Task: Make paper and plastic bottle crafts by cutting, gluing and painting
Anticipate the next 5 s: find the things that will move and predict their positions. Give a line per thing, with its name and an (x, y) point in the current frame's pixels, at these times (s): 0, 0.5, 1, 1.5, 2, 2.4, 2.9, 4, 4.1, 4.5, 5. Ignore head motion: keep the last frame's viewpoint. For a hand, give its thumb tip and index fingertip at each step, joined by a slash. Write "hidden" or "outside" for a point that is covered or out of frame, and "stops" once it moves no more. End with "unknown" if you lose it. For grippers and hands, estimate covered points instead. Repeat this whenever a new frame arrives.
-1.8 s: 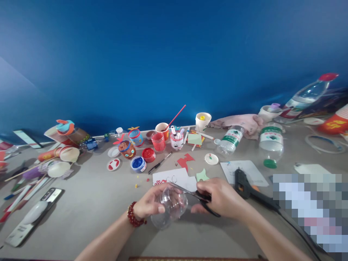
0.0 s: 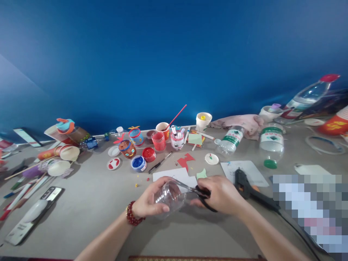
clear cut plastic bottle section: (169, 199) (170, 198) (170, 201) (170, 201) (168, 186) (167, 184) (166, 184) (168, 184) (167, 184) (167, 183) (164, 193)
left hand: (168, 212)/(176, 183) (168, 214)/(176, 184) (167, 214)/(176, 184) (166, 212)/(176, 184) (171, 198)/(169, 173) (169, 191)/(167, 171) (172, 191)/(167, 172) (173, 191)/(167, 173) (173, 191)/(167, 172) (170, 189)/(167, 170) (160, 185)/(169, 179)
right hand: (191, 200)/(205, 196) (190, 202)/(204, 197) (190, 204)/(207, 199) (192, 204)/(209, 198) (192, 195)/(206, 193) (193, 193)/(205, 191) (190, 200)/(202, 195) (190, 203)/(207, 199) (191, 201)/(207, 198) (192, 199)/(206, 195) (193, 192)/(206, 191)

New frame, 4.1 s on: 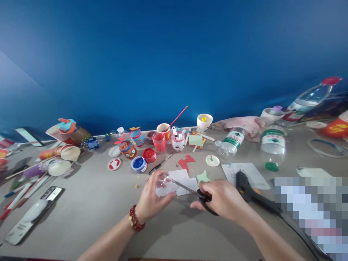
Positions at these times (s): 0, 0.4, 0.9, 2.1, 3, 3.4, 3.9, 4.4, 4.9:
clear cut plastic bottle section: (168, 186) (168, 184) (165, 194) (169, 188) (167, 190) (163, 197) (166, 200) (163, 202) (165, 206)
black-handled scissors: (196, 194) (196, 192) (198, 187) (198, 189) (199, 190) (199, 190) (199, 192) stops
left hand: (173, 193)/(167, 173) (171, 190)/(168, 172) (161, 186)/(170, 181) (171, 200)/(169, 177) (169, 201)/(167, 178) (163, 196)/(166, 178) (164, 199)/(170, 183) (160, 193)/(170, 185) (160, 195)/(172, 189)
right hand: (191, 203)/(207, 200) (193, 201)/(207, 197) (193, 194)/(207, 193) (196, 196)/(209, 196) (195, 194)/(209, 195) (194, 195)/(210, 196) (194, 199)/(208, 197) (195, 199)/(208, 197) (195, 199)/(210, 200)

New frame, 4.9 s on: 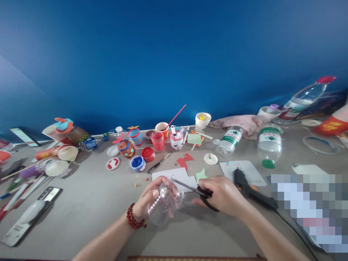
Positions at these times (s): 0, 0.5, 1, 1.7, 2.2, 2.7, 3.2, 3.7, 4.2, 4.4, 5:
clear cut plastic bottle section: (164, 204) (166, 206) (163, 201) (170, 192) (165, 199) (171, 200) (169, 199) (166, 202) (164, 203) (164, 202) (169, 206)
left hand: (158, 193)/(170, 187) (162, 193)/(173, 191) (156, 181)/(174, 181) (166, 200)/(172, 182) (160, 197)/(172, 186) (166, 204)/(176, 188) (165, 201)/(174, 186) (162, 200)/(174, 188) (156, 197)/(173, 189) (157, 195)/(174, 189) (161, 202)/(177, 195)
right hand: (193, 196)/(208, 197) (193, 197)/(206, 197) (192, 193)/(207, 194) (191, 196)/(206, 194) (193, 198)/(207, 197) (192, 202)/(208, 197) (194, 200)/(208, 196) (193, 199)/(208, 196) (193, 193)/(207, 193) (193, 197)/(206, 196) (191, 206)/(209, 197)

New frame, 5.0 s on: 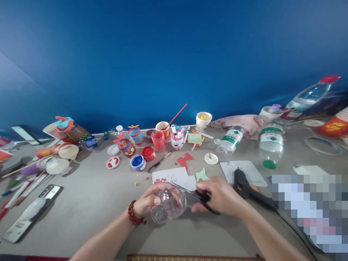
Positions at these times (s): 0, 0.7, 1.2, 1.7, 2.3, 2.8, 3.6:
clear cut plastic bottle section: (169, 205) (166, 203) (171, 204) (169, 205) (169, 192) (167, 189) (163, 187)
black-handled scissors: (195, 194) (196, 189) (195, 195) (197, 188) (196, 189) (195, 185) (195, 178)
left hand: (161, 201)/(177, 194) (158, 198)/(176, 189) (165, 204)/(179, 195) (161, 201)/(177, 191) (171, 198)/(172, 174) (160, 181)/(169, 170) (160, 192)/(162, 167)
right hand: (191, 205)/(209, 197) (188, 202)/(208, 194) (190, 209)/(208, 198) (189, 198)/(209, 193) (185, 199)/(196, 194) (185, 191)/(201, 192) (189, 185)/(195, 184)

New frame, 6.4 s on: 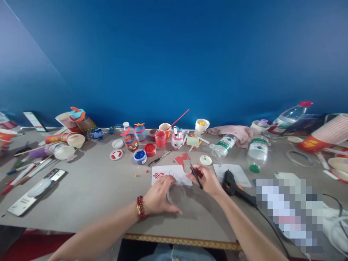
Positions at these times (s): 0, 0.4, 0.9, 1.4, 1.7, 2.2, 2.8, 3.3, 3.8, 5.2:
clear cut plastic bottle section: (175, 196) (166, 174) (168, 173) (167, 173) (167, 173) (164, 173) (165, 175) (166, 180) (163, 182) (169, 177)
black-handled scissors: hidden (192, 174) (186, 178) (186, 180) (187, 180) (192, 180) stops
left hand: (183, 217)/(178, 187) (169, 181)/(163, 164) (170, 179)/(164, 163) (171, 179)/(163, 165) (171, 179)/(162, 165) (169, 181)/(165, 164) (169, 185)/(169, 168) (169, 189)/(174, 176) (161, 183)/(173, 179) (167, 182)/(172, 171)

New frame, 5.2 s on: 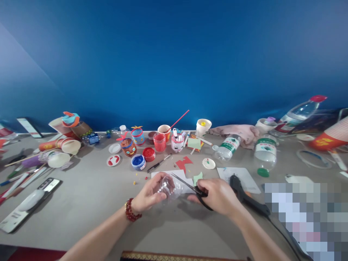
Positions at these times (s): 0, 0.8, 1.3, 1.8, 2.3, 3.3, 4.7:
clear cut plastic bottle section: (169, 188) (167, 201) (164, 203) (164, 208) (161, 208) (163, 198) (172, 198)
black-handled scissors: (195, 189) (195, 193) (196, 192) (194, 196) (193, 196) (195, 192) (203, 175)
left hand: (165, 196)/(171, 181) (162, 197)/(175, 190) (159, 195)/(173, 190) (160, 193)/(179, 201) (158, 190)/(178, 205) (159, 198)/(170, 182) (167, 206)/(172, 179)
right hand: (190, 195)/(205, 196) (190, 200)/(205, 199) (191, 199)/(207, 199) (189, 200)/(204, 201) (190, 198)/(204, 201) (188, 198)/(203, 198) (197, 179)/(202, 177)

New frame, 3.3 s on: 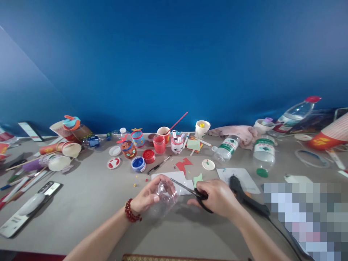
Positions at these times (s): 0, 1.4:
clear cut plastic bottle section: (163, 199) (172, 199)
black-handled scissors: (195, 193) (202, 176)
left hand: (159, 199)/(169, 184) (167, 207)/(171, 180)
right hand: (188, 199)/(203, 198) (197, 179)/(202, 177)

